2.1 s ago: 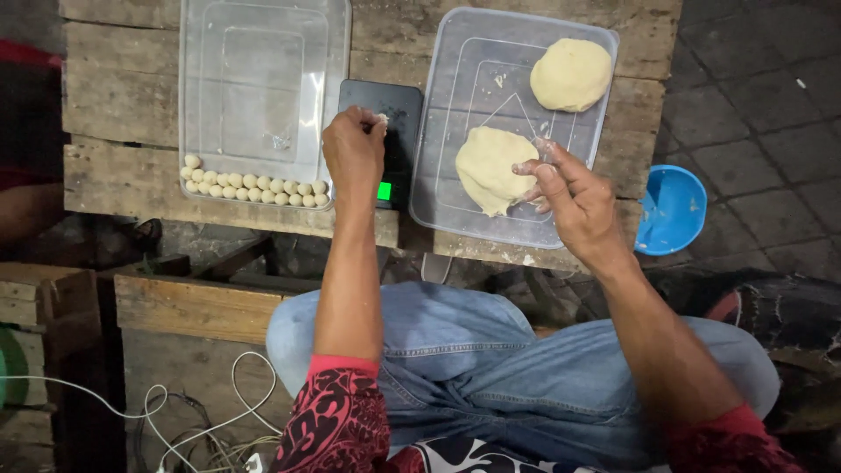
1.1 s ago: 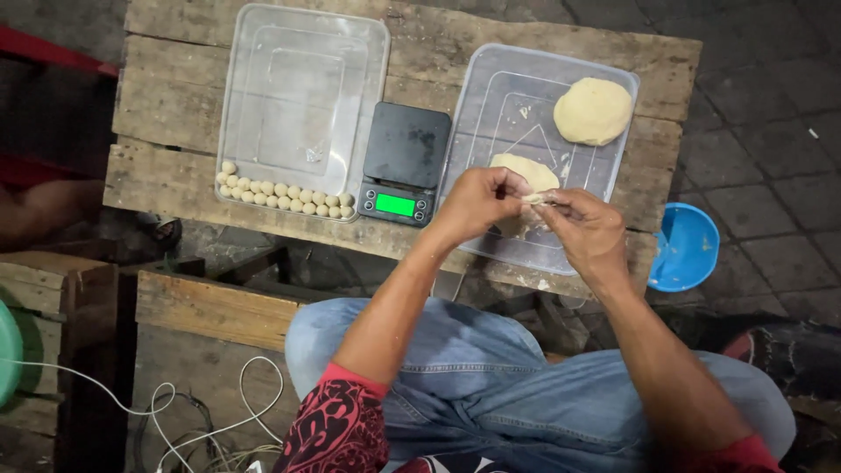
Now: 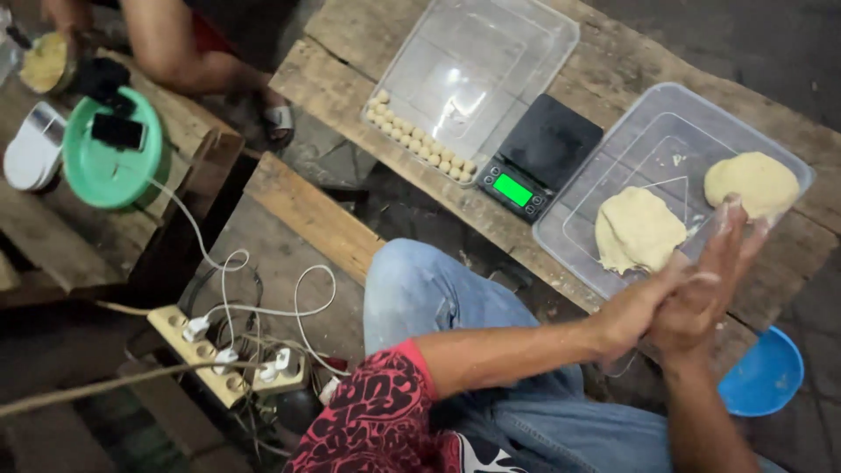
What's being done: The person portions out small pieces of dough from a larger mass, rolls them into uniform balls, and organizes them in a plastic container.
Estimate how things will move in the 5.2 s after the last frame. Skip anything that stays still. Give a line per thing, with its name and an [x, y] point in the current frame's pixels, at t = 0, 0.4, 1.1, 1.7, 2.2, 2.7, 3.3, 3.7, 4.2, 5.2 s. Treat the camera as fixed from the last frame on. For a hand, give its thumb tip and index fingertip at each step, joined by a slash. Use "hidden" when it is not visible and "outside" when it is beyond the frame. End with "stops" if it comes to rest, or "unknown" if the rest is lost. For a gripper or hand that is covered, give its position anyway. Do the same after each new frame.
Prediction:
left hand: [662, 262]/[685, 285] [643, 300]/[666, 301] [619, 345]/[643, 306] [627, 323]/[650, 314] [661, 277]/[673, 248] [603, 300]/[627, 306] [638, 257]/[680, 228] [637, 241]/[664, 226] [631, 267]/[635, 256] [376, 34]/[367, 21]
right hand: [693, 279]/[715, 219] [642, 320]/[694, 254] [629, 340]/[691, 284] [625, 344]/[690, 275] [636, 340]/[713, 264] [625, 356]/[658, 276] [708, 366]/[794, 297] [692, 362]/[794, 283] [635, 333]/[681, 250] [731, 243]/[746, 241]

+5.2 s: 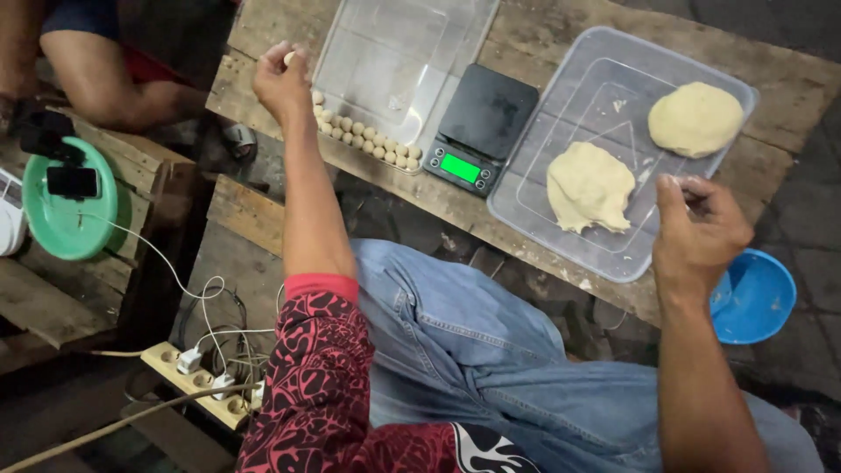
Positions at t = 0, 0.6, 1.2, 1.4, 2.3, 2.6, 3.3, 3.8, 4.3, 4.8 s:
small dough piece: [290, 58] [322, 101] [332, 100] [342, 104] stops
small dough piece: hidden hidden hidden hidden hidden hidden [637, 181] [645, 177] [690, 171] [618, 165]
left hand: [299, 52]/[289, 41] [324, 106]/[326, 95] [323, 118]/[328, 90] [318, 121]/[323, 87] [344, 95]/[328, 68] [549, 128]/[551, 129] [614, 231]/[628, 176] [607, 232]/[625, 177] [617, 223]/[624, 170] [619, 170]/[613, 150]
right hand: [669, 185]/[683, 180] [653, 185]/[663, 183] [654, 186]/[664, 183] [653, 187]/[662, 184] [675, 183]/[687, 180] [674, 185]/[669, 182] [627, 189]/[640, 173] [642, 185]/[656, 171] [693, 174]/[714, 161] [710, 182]/[683, 149]

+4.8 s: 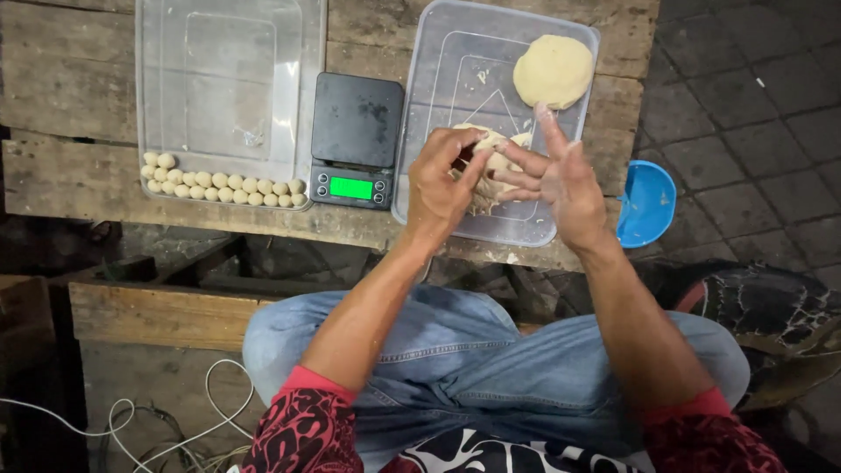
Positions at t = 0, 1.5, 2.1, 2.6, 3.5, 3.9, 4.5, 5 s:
small dough piece: [490, 147] [354, 123] [352, 124] [351, 125] [351, 125] [356, 122] [500, 158] [507, 143]
left hand: [493, 152]/[481, 133] [362, 123]/[355, 114] [375, 106]/[372, 87] [500, 167]/[497, 139] [415, 116]/[411, 102] [362, 129]/[351, 121] [486, 162]/[485, 151] [507, 160]/[500, 136]
right hand: [576, 146]/[543, 109] [546, 148]/[553, 138] [520, 148]/[521, 131] [525, 144]/[529, 136] [528, 145]/[508, 128] [514, 147]/[499, 139] [502, 172]/[508, 151] [513, 161]/[524, 145]

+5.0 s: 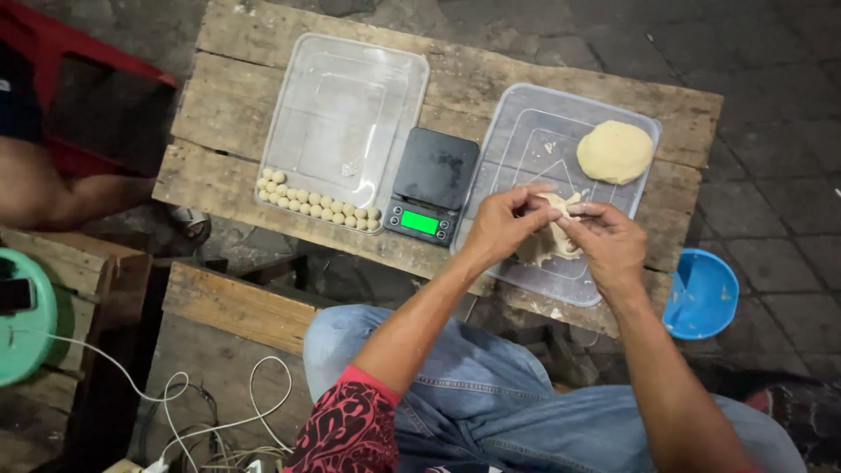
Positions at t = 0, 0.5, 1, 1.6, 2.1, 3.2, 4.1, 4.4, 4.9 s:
small dough piece: [560, 204] [559, 217] hidden hidden hidden hidden hidden hidden [328, 168]
left hand: [558, 217]/[555, 196] [545, 204]/[560, 196] [582, 252]/[596, 251] [565, 228]/[581, 221] [528, 287]/[535, 260] [513, 370]/[515, 307] [521, 328]/[530, 320] [504, 283]/[510, 272] [342, 174]/[335, 157]
right hand: [564, 221]/[575, 209] [547, 232]/[559, 214] [579, 318]/[597, 207] [534, 285]/[560, 218] [508, 301]/[525, 227] [512, 374]/[518, 283] [504, 349]/[509, 269] [498, 305]/[514, 264] [542, 258]/[552, 229]

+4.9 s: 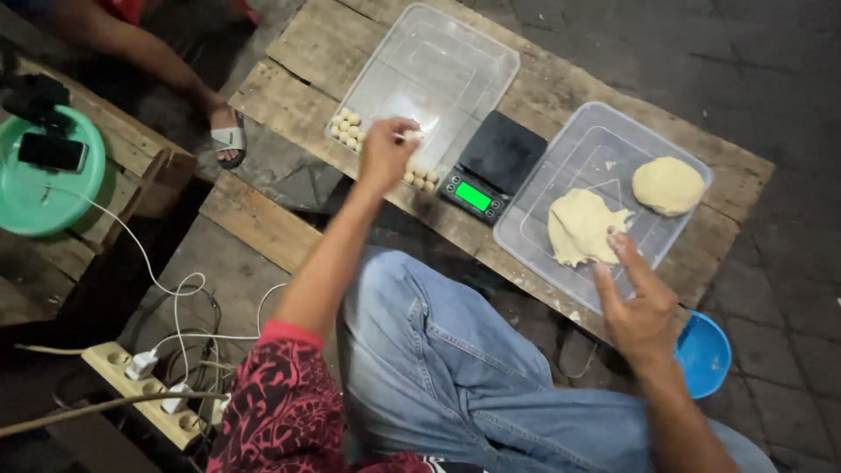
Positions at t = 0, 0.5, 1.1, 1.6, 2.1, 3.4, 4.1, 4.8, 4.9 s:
small dough piece: [410, 135] [368, 118] [374, 118] stops
small dough piece: hidden hidden hidden hidden [610, 263] [603, 263] [644, 234] [590, 186] [585, 168]
left hand: [417, 146]/[417, 129] [359, 123]/[367, 115] [372, 137]/[376, 100] [578, 236]/[602, 194] [594, 259]/[626, 219] [604, 244]/[623, 237] [622, 255]/[634, 208] [593, 190]/[591, 181] [575, 171]/[571, 163]
right hand: [596, 266]/[614, 241] [620, 247]/[627, 229] [635, 244]/[640, 239] [587, 268]/[625, 240] [598, 265]/[620, 255] [608, 264]/[615, 256] [676, 244]/[660, 233] [646, 232]/[650, 210] [652, 232]/[646, 216]

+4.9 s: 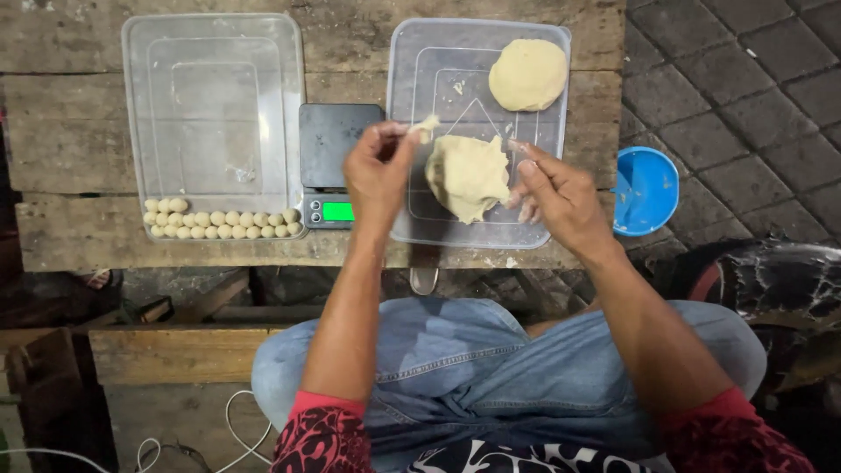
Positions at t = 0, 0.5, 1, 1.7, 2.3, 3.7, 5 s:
small dough piece: [426, 126] [362, 140] [384, 139] [498, 174] [501, 186] hidden hidden
left hand: [416, 139]/[407, 132] [337, 145]/[327, 125] [383, 151]/[374, 149] [489, 183]/[490, 164] [476, 173]/[488, 190] [538, 234]/[551, 218] [535, 219]/[549, 179]
right hand: [527, 166]/[515, 145] [530, 162]/[527, 147] [505, 184]/[509, 163] [501, 188]/[504, 167] [506, 192]/[512, 176] [521, 221]/[539, 159] [507, 229]/[520, 148]

